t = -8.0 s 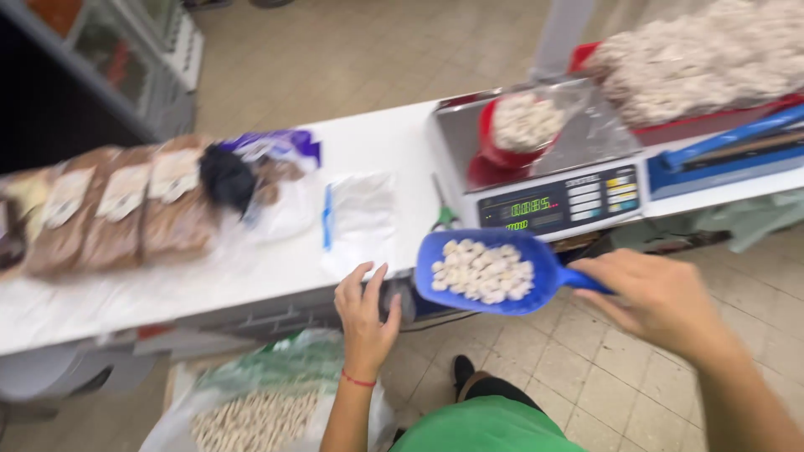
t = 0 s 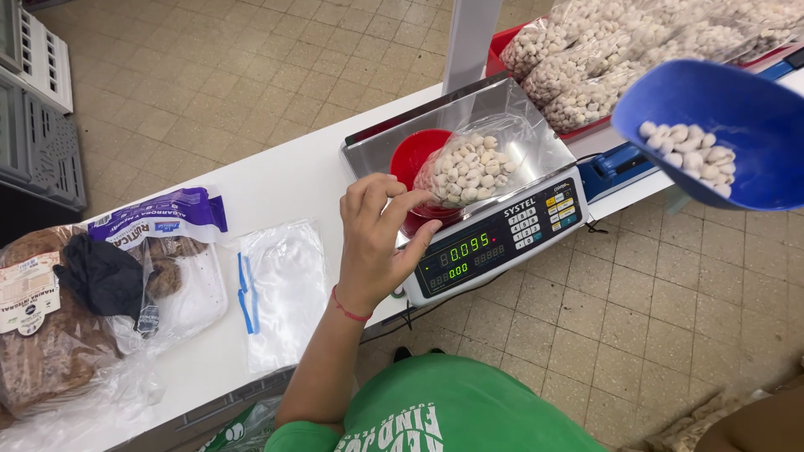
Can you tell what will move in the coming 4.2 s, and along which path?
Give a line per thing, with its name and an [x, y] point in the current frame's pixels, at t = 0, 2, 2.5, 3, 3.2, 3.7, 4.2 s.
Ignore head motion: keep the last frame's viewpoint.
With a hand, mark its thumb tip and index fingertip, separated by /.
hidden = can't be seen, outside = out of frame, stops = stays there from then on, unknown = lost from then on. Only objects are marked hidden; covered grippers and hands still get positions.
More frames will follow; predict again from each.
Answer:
blue plastic scoop: hidden hidden hidden [694, 247] [646, 268] [651, 268] [784, 263]
small clear bag of white beans: [469, 167] [469, 167] [469, 167] [468, 158] [462, 159] [487, 75] outside
left hand: [436, 220]/[429, 197] [418, 230]/[408, 211] [456, 211]/[451, 155] [475, 193]/[444, 163] [457, 177]/[425, 177] outside/[494, 8] outside

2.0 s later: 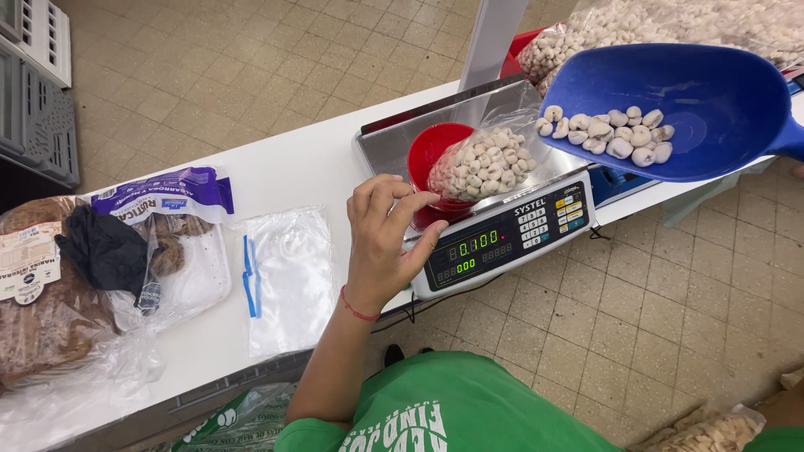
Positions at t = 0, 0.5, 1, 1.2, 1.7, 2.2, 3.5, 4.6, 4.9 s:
blue plastic scoop: hidden hidden [701, 258] [655, 276] [659, 276] [785, 279] outside outside outside
small clear bag of white beans: [484, 162] [484, 162] [497, 153] [489, 154] [528, 69] outside outside outside outside
left hand: [443, 221]/[436, 201] [486, 203]/[488, 146] [502, 188]/[473, 156] [484, 171]/[451, 169] outside/[546, 3] outside outside outside outside

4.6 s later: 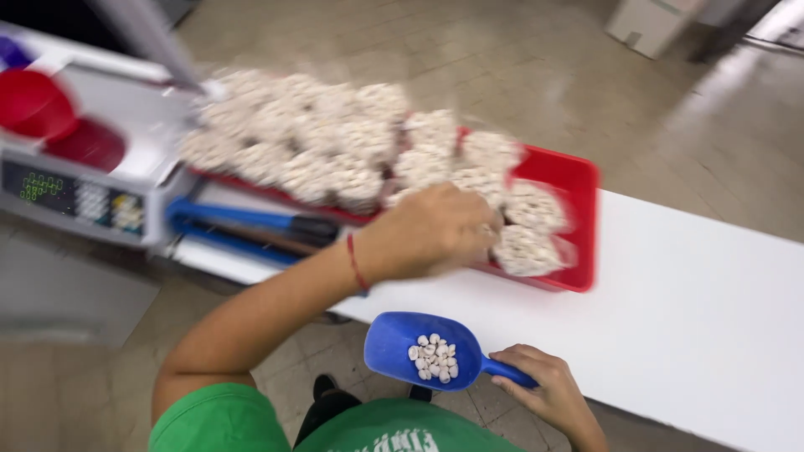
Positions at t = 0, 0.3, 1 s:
blue plastic scoop: [430, 353] [309, 365] [17, 310]
left hand: [494, 245]/[490, 245] [228, 354]/[236, 337] outside
right hand: [492, 382]/[490, 358] [365, 373]/[357, 350] [76, 333]/[79, 317]

